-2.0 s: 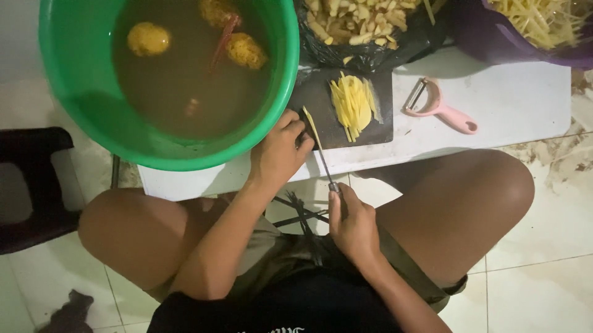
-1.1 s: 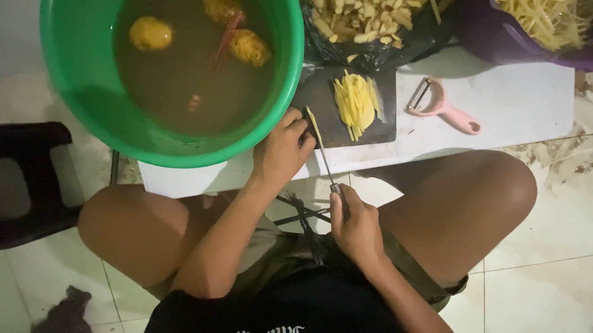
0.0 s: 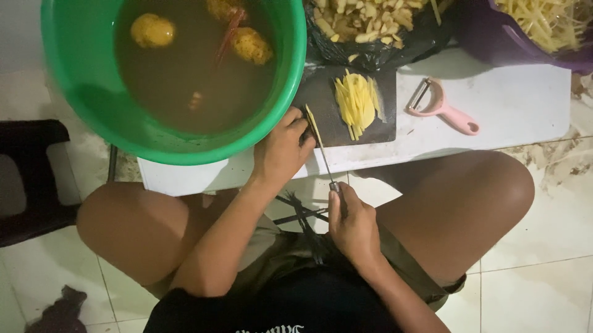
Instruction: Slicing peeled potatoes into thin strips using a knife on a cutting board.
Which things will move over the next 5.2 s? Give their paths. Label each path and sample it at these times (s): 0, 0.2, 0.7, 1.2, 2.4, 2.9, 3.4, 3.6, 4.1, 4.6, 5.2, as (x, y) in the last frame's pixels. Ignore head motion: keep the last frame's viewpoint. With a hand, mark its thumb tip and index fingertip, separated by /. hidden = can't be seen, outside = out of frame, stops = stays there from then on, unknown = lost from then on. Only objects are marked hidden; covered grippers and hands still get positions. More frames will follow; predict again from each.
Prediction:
kitchen knife: (327, 166) (326, 162) (336, 177) (359, 151) (349, 155) (387, 164) (348, 155) (358, 149) (437, 90) outside outside
pile of potato strips: (356, 102) (356, 102) (356, 102) (356, 102) (360, 103) (360, 103) (360, 103) (360, 104) (358, 100) (356, 95) (343, 97)
left hand: (312, 138)/(306, 131) (309, 136)/(305, 133) (310, 135)/(306, 133) (323, 148)/(326, 133) (346, 141)/(335, 109) (327, 124)/(325, 96) (311, 127)/(316, 94) (308, 126)/(316, 94) (327, 124)/(324, 103) (374, 139)/(368, 123) (375, 131)/(372, 121)
right hand: (334, 194)/(337, 185) (333, 188)/(337, 180) (343, 212)/(343, 201) (359, 182)/(372, 171) (353, 190)/(365, 174) (402, 202)/(392, 190) (371, 177)/(361, 174) (379, 173)/(372, 167) (457, 136)/(440, 134) (435, 14)/outside (469, 29)/(471, 17)

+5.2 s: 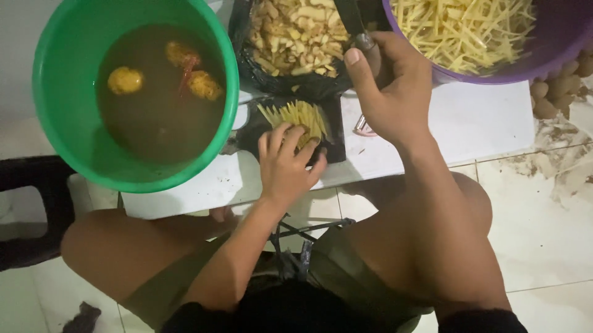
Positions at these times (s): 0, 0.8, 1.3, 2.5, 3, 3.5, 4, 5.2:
kitchen knife: (355, 24) (347, 28) (344, 35) (300, 72) (304, 70) (299, 99) (281, 164) (287, 169)
broad curved potato slice: hidden hidden (283, 127) (286, 109) (268, 115) (249, 144) (243, 144) (260, 146)
left hand: (320, 150)/(315, 141) (301, 133)/(298, 129) (271, 131)/(269, 126) (258, 116)/(270, 115) (242, 127)/(251, 123) (246, 163)/(235, 145) (241, 158)/(241, 149) (255, 157)/(257, 148)
right hand: (354, 56)/(362, 45) (343, 63)/(353, 51) (344, 68)/(353, 56) (302, 125)/(319, 102) (309, 124)/(323, 102) (305, 133)/(323, 127) (289, 193)/(299, 187) (292, 199)/(303, 188)

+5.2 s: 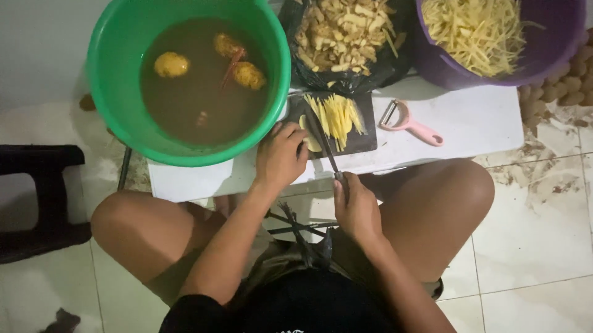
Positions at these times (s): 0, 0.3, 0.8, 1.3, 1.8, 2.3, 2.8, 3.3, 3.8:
right hand: (336, 185)/(343, 177) (329, 185)/(336, 176) (325, 183)/(330, 178) (323, 179)/(331, 170) (329, 182)/(336, 173) (328, 179)/(336, 167) (329, 184)/(337, 176) (327, 187)/(333, 177) (328, 189)/(335, 180)

